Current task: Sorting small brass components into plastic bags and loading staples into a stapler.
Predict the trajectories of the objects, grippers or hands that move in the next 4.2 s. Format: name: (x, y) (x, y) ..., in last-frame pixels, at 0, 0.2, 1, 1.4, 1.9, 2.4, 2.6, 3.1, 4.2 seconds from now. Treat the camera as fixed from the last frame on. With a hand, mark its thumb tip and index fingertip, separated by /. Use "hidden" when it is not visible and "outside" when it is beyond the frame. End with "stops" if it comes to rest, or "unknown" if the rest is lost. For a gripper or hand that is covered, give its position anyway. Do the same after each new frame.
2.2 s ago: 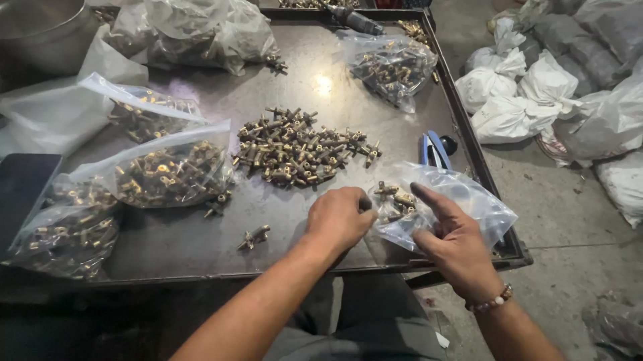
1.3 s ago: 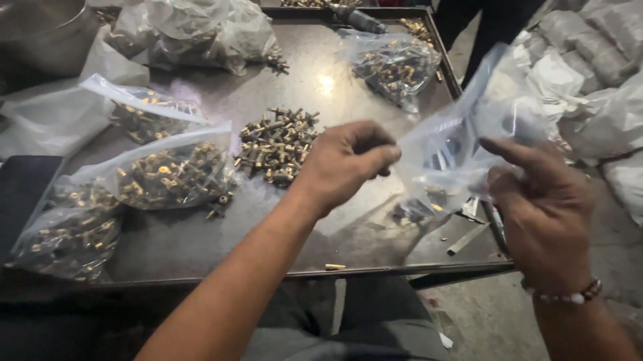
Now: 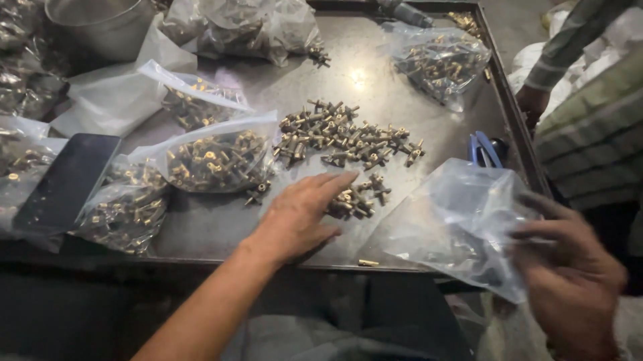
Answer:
clear plastic zip bag: (464, 226) (477, 234) (492, 261) (483, 260) (482, 258) (483, 250) (477, 252) (497, 241) (484, 237)
handful of brass components: (360, 197) (374, 203) (374, 203) (374, 203) (375, 196) (377, 206) (370, 198) (403, 233) (503, 220)
left hand: (338, 230)/(353, 174) (310, 219)/(321, 201) (323, 184)/(315, 170) (339, 183)/(332, 163) (377, 206)/(372, 179) (382, 228)/(379, 206) (389, 208)/(383, 202) (418, 235)/(406, 219) (541, 238)/(525, 223)
right hand: (508, 250)/(506, 229) (547, 241)/(573, 232) (560, 318)/(559, 297) (545, 316)/(541, 291) (546, 304)/(545, 283) (534, 291)/(532, 245) (527, 265)/(528, 210) (545, 249)/(554, 205) (532, 241)/(528, 182)

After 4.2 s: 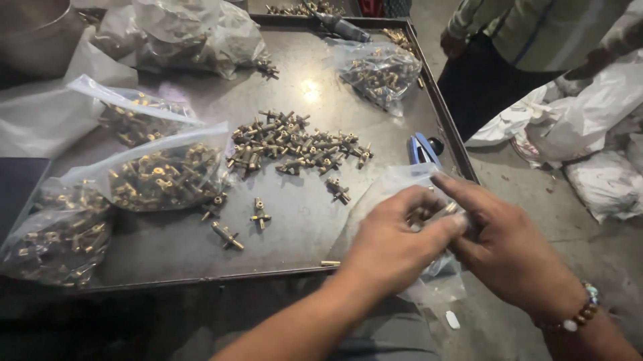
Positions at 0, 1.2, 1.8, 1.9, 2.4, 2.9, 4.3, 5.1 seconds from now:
clear plastic zip bag: (417, 231) (434, 201) (430, 200) (431, 200) (430, 204) (423, 208) (432, 209) (432, 213)
handful of brass components: hidden (331, 227) (329, 221) (328, 220) (342, 232) (343, 229) hidden hidden
handful of brass components: hidden (341, 150) (341, 150) (341, 150) (341, 150) (341, 150) (335, 184) (311, 227)
left hand: (459, 225)/(447, 213) (289, 233)/(294, 213) (318, 208)/(316, 194) (318, 213)/(322, 193) (350, 256)/(354, 214) (347, 241)/(358, 217) (341, 208)/(344, 152) (301, 245)/(296, 227)
right hand: (456, 229)/(446, 176) (486, 219)/(475, 189) (486, 220)/(482, 190) (486, 220)/(480, 189) (483, 229)/(476, 193) (461, 232)/(454, 191) (481, 244)/(476, 220) (476, 250)/(464, 220)

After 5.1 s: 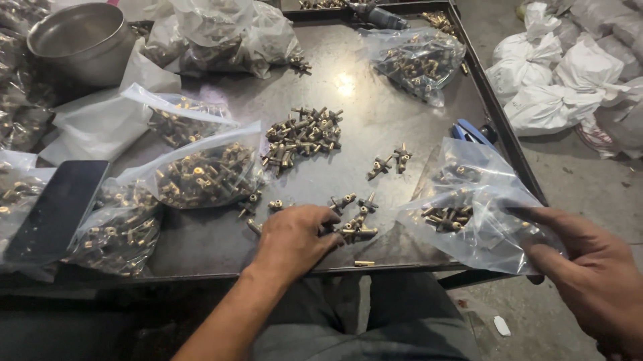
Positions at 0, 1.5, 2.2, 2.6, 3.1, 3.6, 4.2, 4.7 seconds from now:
clear plastic zip bag: (477, 209) (455, 200) (500, 181) (469, 198) stops
handful of brass components: (350, 221) (348, 198) (468, 185) hidden hidden hidden hidden hidden
handful of brass components: hidden hidden hidden hidden (326, 200) (350, 209) (358, 211) (362, 197)
left hand: (340, 238)/(335, 219) (361, 208)/(353, 189) (466, 193)/(473, 165) (315, 164)/(312, 130) (310, 216)/(314, 183) (340, 218)/(350, 194) (315, 174)/(323, 170) (413, 167)/(419, 158)
right hand: (528, 250)/(515, 217) (495, 221)/(486, 176) (529, 188)/(528, 134) (486, 202)/(501, 170) (486, 204)/(501, 172) (486, 204)/(502, 171) (485, 201)/(498, 171) (489, 201)/(503, 171)

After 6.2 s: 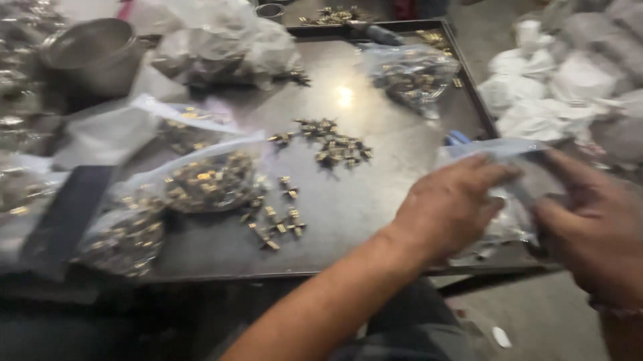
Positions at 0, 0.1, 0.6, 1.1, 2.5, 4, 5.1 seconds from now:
clear plastic zip bag: (502, 191) (499, 197) (468, 204) (469, 202) (467, 200) (481, 212) (493, 188)
handful of brass components: (273, 216) (273, 216) (286, 222) (346, 238) (362, 235) (367, 198) (475, 180)
left hand: (488, 203)/(499, 169) (463, 205)/(477, 184) (250, 242)/(282, 201) (282, 216)/(311, 186) (366, 264)/(381, 230) (385, 183)/(381, 192) (453, 195)/(467, 197)
right hand: (530, 210)/(525, 160) (522, 207)/(529, 155) (489, 224)/(498, 186) (488, 219)/(498, 186) (488, 218)/(500, 184) (515, 229)/(508, 177) (534, 209)/(520, 160)

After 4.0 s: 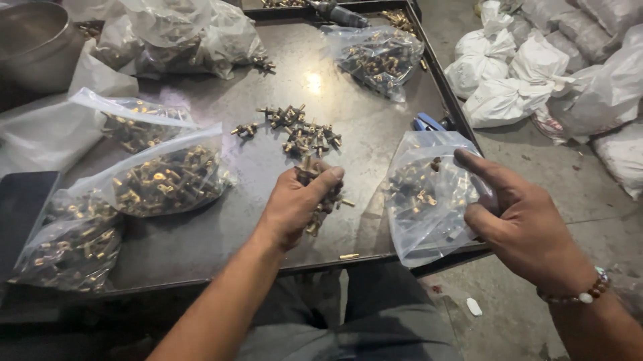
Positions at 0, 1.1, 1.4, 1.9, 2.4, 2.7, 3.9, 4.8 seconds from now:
clear plastic zip bag: (434, 196) (446, 170) (453, 171) (429, 177) (431, 159) (426, 172) (418, 175) (418, 175)
handful of brass components: (321, 191) (430, 163) hidden hidden hidden hidden hidden hidden
handful of brass components: (311, 138) (311, 138) (311, 138) (311, 138) (314, 136) (315, 135) (322, 196) (326, 194)
left hand: (337, 173)/(335, 183) (409, 180)/(423, 180) (409, 206)/(420, 202) (380, 201)/(367, 194) (366, 107)/(376, 95) (311, 127)/(303, 101) (276, 203)/(253, 206) (331, 217)/(329, 174)
right hand: (466, 211)/(459, 158) (484, 188)/(470, 140) (490, 188)/(481, 132) (467, 204)/(449, 168) (473, 164)/(477, 115) (448, 198)/(457, 159) (446, 199)/(453, 157) (438, 197)/(450, 157)

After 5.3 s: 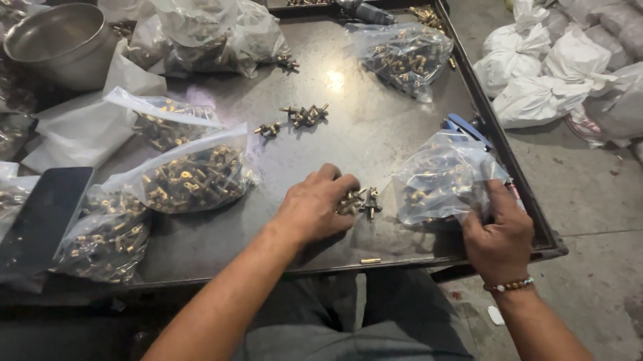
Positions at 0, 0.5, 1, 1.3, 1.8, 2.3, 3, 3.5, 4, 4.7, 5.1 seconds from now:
clear plastic zip bag: (445, 180) (449, 180) (482, 187) (500, 179) (447, 176) (449, 177) (455, 183) (468, 184) (477, 185) (410, 150) (261, 177)
handful of brass components: (349, 202) (318, 196) (470, 165) hidden hidden hidden hidden hidden hidden hidden hidden
handful of brass components: (301, 117) (301, 117) (301, 117) (301, 117) (321, 114) (385, 209) (373, 199) (458, 174) hidden hidden hidden
left hand: (353, 225)/(359, 190) (330, 203)/(328, 174) (489, 182)/(493, 141) (477, 181)/(490, 150) (320, 105)/(294, 85) (400, 230)/(388, 184) (373, 211)/(377, 195) (474, 179)/(474, 163) (461, 238)/(451, 212) (400, 83)/(396, 84) (216, 116)/(208, 109)
right hand: (473, 206)/(487, 166) (483, 209)/(493, 169) (486, 198)/(492, 132) (516, 187)/(521, 130) (475, 210)/(488, 169) (476, 209)/(486, 170) (491, 211)/(483, 176) unknown

